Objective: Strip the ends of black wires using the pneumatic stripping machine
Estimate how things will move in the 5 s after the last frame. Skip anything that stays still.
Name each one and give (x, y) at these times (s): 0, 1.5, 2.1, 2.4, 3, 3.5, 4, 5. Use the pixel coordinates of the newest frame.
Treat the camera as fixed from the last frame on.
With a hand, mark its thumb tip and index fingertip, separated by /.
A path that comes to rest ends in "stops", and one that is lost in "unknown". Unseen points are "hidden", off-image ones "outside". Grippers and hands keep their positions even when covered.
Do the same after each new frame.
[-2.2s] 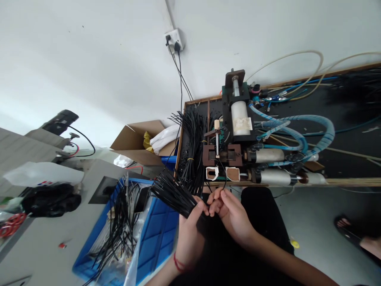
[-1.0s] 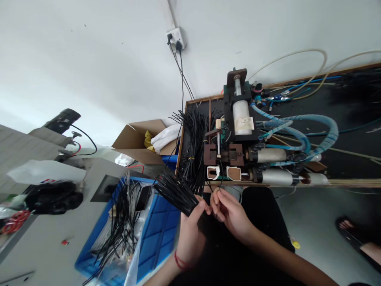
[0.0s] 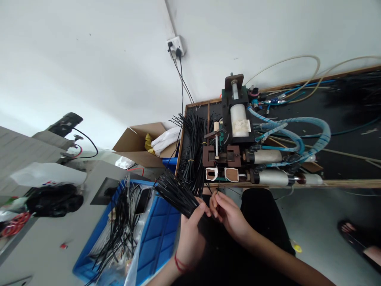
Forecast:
bundle of black wires: (180, 198) (175, 209) (185, 207) (191, 207) (191, 201) (184, 202) (169, 198) (182, 201)
single black wire: hidden hidden (208, 195) (213, 198) (233, 208) (219, 219) (229, 194) (226, 201)
left hand: (205, 202)/(204, 207) (195, 215)/(203, 232) (209, 215)/(210, 224) (213, 217)/(218, 227) (213, 210)/(218, 220) (209, 205)/(208, 209) (193, 199)/(196, 201) (207, 207)/(207, 213)
right hand: (215, 194)/(215, 207) (238, 202)/(238, 209) (233, 201)/(231, 204) (229, 219)/(219, 219) (235, 216)/(232, 227) (219, 222)/(225, 234) (227, 192)/(227, 202) (221, 191)/(223, 199)

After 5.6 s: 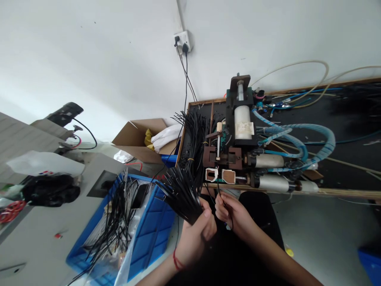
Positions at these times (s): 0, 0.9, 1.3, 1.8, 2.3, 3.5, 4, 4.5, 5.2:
bundle of black wires: (185, 199) (186, 199) (187, 198) (195, 198) (198, 198) (201, 198) (203, 199) (203, 199) (179, 199)
single black wire: hidden hidden hidden hidden hidden hidden (219, 198) (221, 200) (230, 204)
left hand: (209, 208)/(208, 213) (211, 207)/(210, 212) (211, 207)/(210, 212) (219, 212)/(216, 217) (221, 213)/(215, 227) (229, 219)/(218, 235) (230, 220)/(220, 233) (231, 221)/(220, 234) (204, 200)/(209, 205)
right hand: (219, 194)/(222, 206) (234, 196)/(233, 200) (230, 196)/(231, 202) (221, 207)/(221, 218) (222, 206)/(218, 214) (218, 211)/(218, 217) (220, 210)/(223, 219) (222, 211)/(224, 220) (229, 208)/(226, 214)

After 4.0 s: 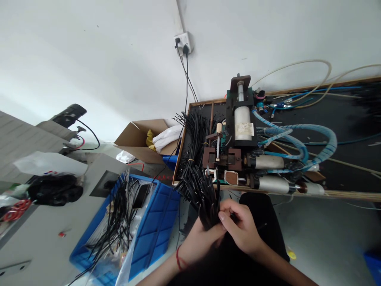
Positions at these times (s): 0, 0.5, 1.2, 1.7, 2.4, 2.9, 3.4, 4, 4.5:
bundle of black wires: (202, 199) (203, 200) (179, 199) (177, 201) (179, 205) (185, 205) (185, 206) (187, 206) (189, 204)
single black wire: (218, 199) (220, 201) (230, 206) (213, 214) (226, 198) (220, 195) (217, 196) stops
left hand: (229, 221)/(219, 235) (230, 222)/(219, 236) (203, 201)/(209, 205) (203, 206)/(202, 208) (208, 218)/(204, 211) (213, 221)/(208, 219) (213, 222)/(209, 221) (214, 222)/(211, 221) (216, 220)/(213, 219)
right hand: (219, 211)/(221, 220) (221, 212)/(223, 222) (228, 209)/(225, 215) (213, 218)/(219, 224) (225, 194)/(222, 203) (221, 196)/(218, 206) (218, 197)/(218, 208) stops

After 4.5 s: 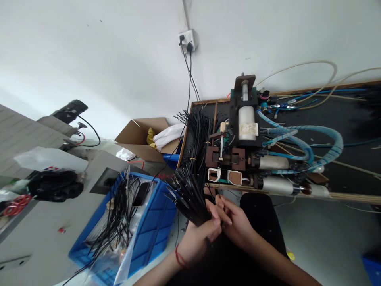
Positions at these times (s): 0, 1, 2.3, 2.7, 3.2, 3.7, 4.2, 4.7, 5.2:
bundle of black wires: (192, 203) (192, 204) (193, 200) (195, 202) (192, 201) (191, 200) (195, 199) (207, 208) (195, 203)
single black wire: (219, 195) (219, 195) (227, 207) (226, 208) hidden hidden hidden hidden hidden
left hand: (220, 219)/(216, 218) (221, 222)/(217, 221) (218, 221)/(213, 218) (217, 217)/(215, 221) (214, 216)/(213, 221) (214, 214)/(214, 222) (216, 216)/(219, 222) (233, 229)/(223, 251) (215, 216)/(215, 242)
right hand: (220, 197)/(220, 208) (220, 198)/(221, 209) (227, 207)/(231, 224) (226, 208)/(232, 225) (251, 207)/(249, 217) (321, 191)/(311, 182) (301, 214)/(291, 212) (224, 218)/(221, 229) (217, 210)/(208, 213)

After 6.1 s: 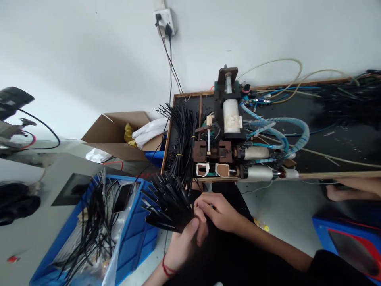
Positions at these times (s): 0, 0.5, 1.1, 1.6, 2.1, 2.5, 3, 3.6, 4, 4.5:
bundle of black wires: (174, 208) (217, 199) (216, 198) (209, 202) (188, 204) (174, 201) (164, 198) (140, 207) (150, 205) (155, 205)
single black wire: hidden hidden hidden (230, 193) (238, 212) (215, 208) (209, 216) (212, 192) stops
left hand: (196, 216)/(203, 222) (239, 216)/(235, 225) (243, 222)/(231, 237) (233, 227)/(223, 238) (218, 215)/(211, 220) (201, 204)/(199, 211) (195, 197)/(191, 199) (176, 203)/(174, 202) (186, 205)/(185, 210) (190, 206)/(188, 209)
right hand: (198, 204)/(196, 213) (249, 206)/(242, 208) (235, 207)/(234, 212) (226, 215)/(223, 223) (233, 213)/(226, 217) (216, 211)/(223, 222) (213, 221)/(220, 232) (211, 191)/(210, 195) stops

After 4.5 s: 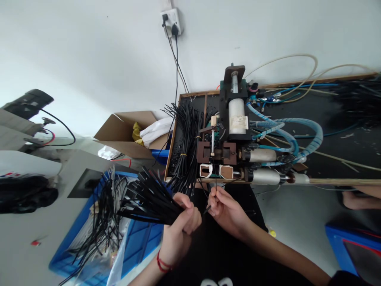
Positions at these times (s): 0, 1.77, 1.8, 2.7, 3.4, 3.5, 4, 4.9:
bundle of black wires: (158, 203) (180, 214) (182, 215) (199, 223) (181, 206) (178, 206) (171, 204) (184, 212)
single black wire: hidden hidden hidden (225, 198) (234, 200) (234, 199) (223, 189) (224, 192)
left hand: (192, 205)/(189, 209) (212, 231)/(208, 234) (214, 234)/(210, 237) (235, 269)/(225, 270) (212, 214)/(211, 211) (208, 211)/(208, 210) (200, 207)/(207, 208) (212, 219)/(216, 227)
right hand: (215, 193)/(214, 195) (204, 215)/(208, 224) (205, 217)/(210, 224) (217, 224)/(210, 231) (221, 213)/(216, 219) (220, 212)/(213, 217) (221, 193)/(214, 200) (224, 190)/(222, 202)

